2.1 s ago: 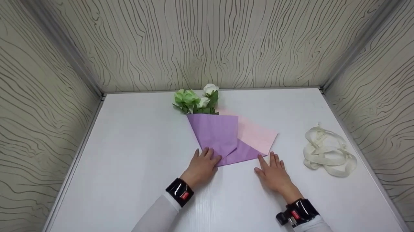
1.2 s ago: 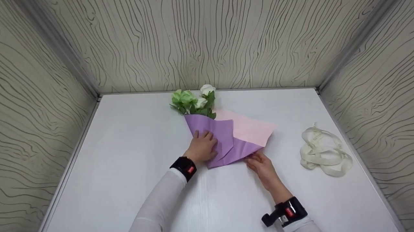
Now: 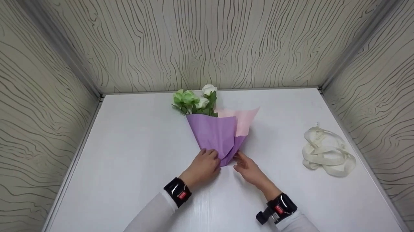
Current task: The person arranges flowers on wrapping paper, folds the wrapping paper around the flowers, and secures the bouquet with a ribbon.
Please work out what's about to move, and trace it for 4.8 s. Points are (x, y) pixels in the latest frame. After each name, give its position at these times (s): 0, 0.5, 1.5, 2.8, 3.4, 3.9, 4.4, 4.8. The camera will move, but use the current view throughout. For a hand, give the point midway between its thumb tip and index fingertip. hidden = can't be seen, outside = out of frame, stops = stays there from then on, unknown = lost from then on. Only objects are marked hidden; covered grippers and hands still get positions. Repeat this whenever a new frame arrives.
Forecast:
purple and pink wrapping paper: (221, 134) (217, 134) (209, 132) (206, 133) (203, 135) (204, 138) (204, 141) (200, 143)
bunch of green and white flowers: (197, 101) (197, 101) (197, 101) (197, 101) (197, 101) (202, 104) stops
left hand: (223, 170) (226, 171) (226, 175) (216, 155) (214, 161) (213, 170) (211, 171) (208, 175)
right hand: (239, 163) (238, 162) (229, 160) (224, 160) (222, 167) (222, 177) (223, 164) (217, 160)

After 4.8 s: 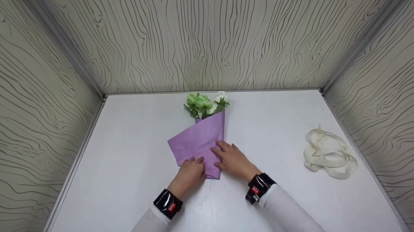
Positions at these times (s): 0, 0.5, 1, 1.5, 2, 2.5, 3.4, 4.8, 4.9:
bunch of green and white flowers: (206, 105) (205, 105) (215, 107) stops
left hand: (209, 175) (211, 175) (214, 173) (218, 172) stops
right hand: (218, 161) (214, 165) (214, 169) (222, 153) (232, 141) (235, 137) (230, 155) (231, 162) (232, 158)

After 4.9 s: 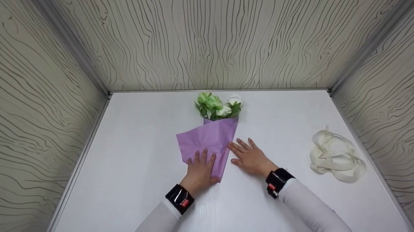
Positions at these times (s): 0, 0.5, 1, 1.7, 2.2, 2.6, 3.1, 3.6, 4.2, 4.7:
purple and pink wrapping paper: (209, 145) (209, 145) (209, 145) (209, 144) (209, 144) (209, 144) (209, 144) (210, 143) (211, 143) (232, 135)
bunch of green and white flowers: (218, 106) (218, 106) (218, 106) (218, 106) (218, 106) (218, 106) (218, 106) (218, 106) (220, 106) (245, 102)

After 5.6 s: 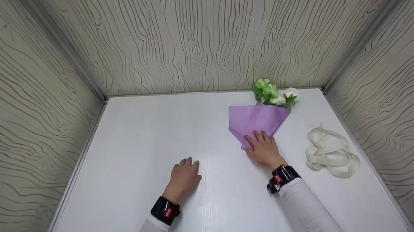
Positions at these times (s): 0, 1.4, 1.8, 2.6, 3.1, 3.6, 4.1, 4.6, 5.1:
cream printed ribbon: (331, 153) (331, 153) (328, 154) (271, 159) (241, 160) (232, 160) (222, 150) (218, 139) (216, 137)
left hand: (204, 175) (204, 173) (204, 172) (229, 156) (223, 155) (222, 156) (215, 156) (186, 150) (164, 147)
right hand: (250, 147) (297, 141) (304, 149) (225, 157) (225, 148) (222, 151) (233, 155) (261, 143) (276, 139)

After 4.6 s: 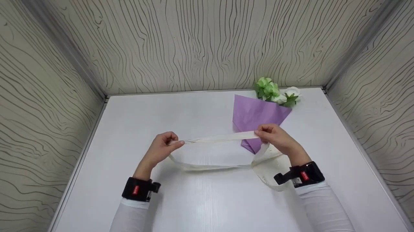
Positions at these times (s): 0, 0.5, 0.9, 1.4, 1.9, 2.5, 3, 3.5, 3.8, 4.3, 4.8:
cream printed ribbon: (219, 138) (216, 135) (212, 122) (213, 108) (220, 124) (223, 142) (222, 135) (221, 148) (220, 157) stops
left hand: (187, 149) (164, 145) (136, 131) (100, 116) (110, 130) (125, 155) (112, 154) (127, 157) (132, 164) (134, 165) (137, 158)
right hand: (262, 142) (277, 138) (297, 126) (332, 106) (343, 120) (335, 135) (344, 129) (329, 146) (322, 156) (320, 159) (319, 147)

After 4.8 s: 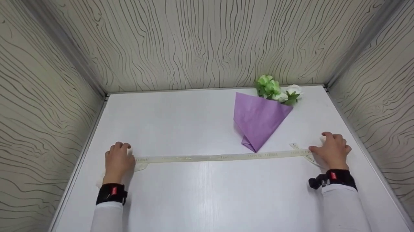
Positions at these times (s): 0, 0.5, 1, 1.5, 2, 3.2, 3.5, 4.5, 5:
purple and pink wrapping paper: (259, 119) (259, 119) (258, 120) (257, 121) (256, 120) (256, 121) (253, 120) (231, 117) (233, 116)
bunch of green and white flowers: (277, 91) (277, 91) (277, 91) (276, 91) (275, 90) (275, 89) (272, 89) (251, 69) (243, 67)
left hand: (137, 157) (183, 156) (194, 156) (194, 156) (194, 155) (194, 156) (194, 155) (225, 135) (224, 132)
right hand: (320, 146) (283, 139) (270, 140) (267, 139) (266, 137) (264, 136) (262, 136) (238, 136) (231, 138)

